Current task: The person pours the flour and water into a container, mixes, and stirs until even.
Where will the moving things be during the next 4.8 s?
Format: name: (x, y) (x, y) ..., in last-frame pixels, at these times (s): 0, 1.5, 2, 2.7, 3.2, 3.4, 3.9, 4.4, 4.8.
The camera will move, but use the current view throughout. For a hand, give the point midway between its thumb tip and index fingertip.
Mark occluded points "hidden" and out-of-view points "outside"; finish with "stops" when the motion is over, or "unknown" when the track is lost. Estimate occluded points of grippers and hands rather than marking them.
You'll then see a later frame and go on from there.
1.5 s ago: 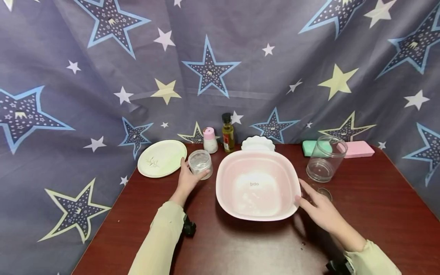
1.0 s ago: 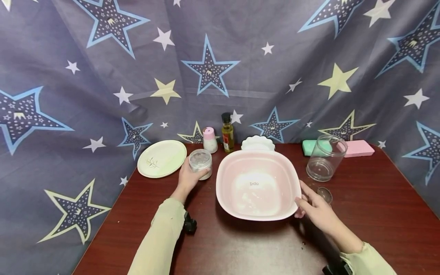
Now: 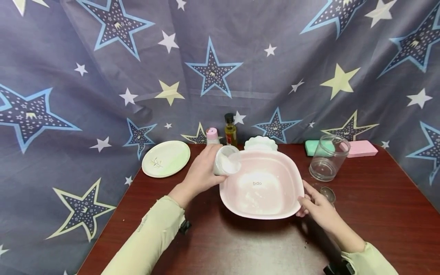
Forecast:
small clear flour jar: (227, 161) (248, 170) (251, 173) (255, 174) (255, 175) (254, 175) (249, 169) (230, 149) (207, 150)
left hand: (222, 162) (248, 164) (252, 166) (254, 168) (253, 168) (252, 168) (244, 164) (228, 150) (203, 147)

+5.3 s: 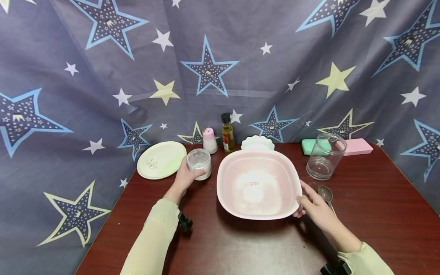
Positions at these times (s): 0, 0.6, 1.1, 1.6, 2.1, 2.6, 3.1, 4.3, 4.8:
left hand: (195, 161) (196, 166) (187, 170) (206, 176) (223, 187) stops
right hand: (290, 187) (290, 187) (290, 188) (290, 188) (291, 188) (307, 177) (331, 159) (322, 154) (319, 152)

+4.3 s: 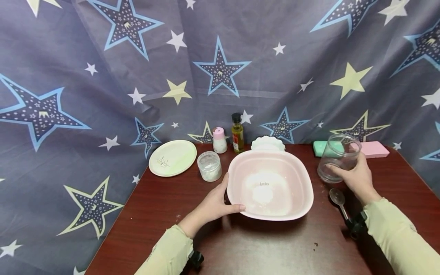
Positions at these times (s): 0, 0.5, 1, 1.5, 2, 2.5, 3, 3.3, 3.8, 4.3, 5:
large clear cup: (338, 159) (338, 151) (319, 156) (308, 162) (305, 164) (303, 164) (301, 163) (300, 162) stops
right hand: (335, 157) (332, 154) (319, 157) (311, 160) (307, 162) (304, 162) (302, 161) (300, 159) (298, 159) (296, 159) (295, 157)

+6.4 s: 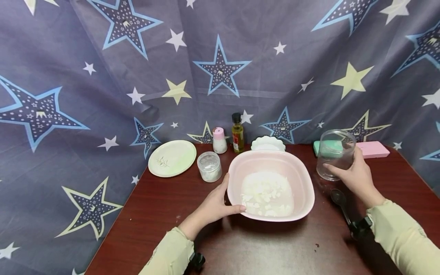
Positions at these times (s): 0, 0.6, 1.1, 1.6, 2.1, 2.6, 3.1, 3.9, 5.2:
brown spoon: (343, 209) (343, 209) (343, 209) (343, 209) (341, 211) (338, 210) (340, 203) (312, 169) (283, 201)
right hand: (332, 154) (334, 160) (343, 171) (346, 202) (345, 226) (345, 232) (349, 218) (330, 175) (288, 192)

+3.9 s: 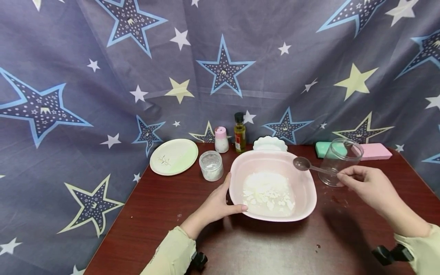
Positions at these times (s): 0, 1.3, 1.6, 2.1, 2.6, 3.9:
brown spoon: (317, 169) (288, 201) (276, 200) (266, 190) (272, 181) (280, 187)
right hand: (333, 176) (291, 192) (279, 191) (270, 182) (277, 175) (284, 180)

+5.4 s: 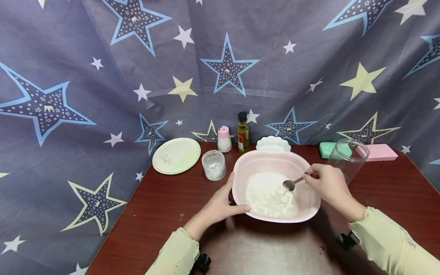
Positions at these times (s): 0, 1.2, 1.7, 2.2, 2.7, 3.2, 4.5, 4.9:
brown spoon: (297, 181) (276, 199) (271, 192) (272, 185) (271, 180) (288, 175) (294, 200) (285, 202)
right hand: (300, 176) (279, 191) (275, 186) (278, 179) (276, 177) (291, 174) (298, 195) (289, 197)

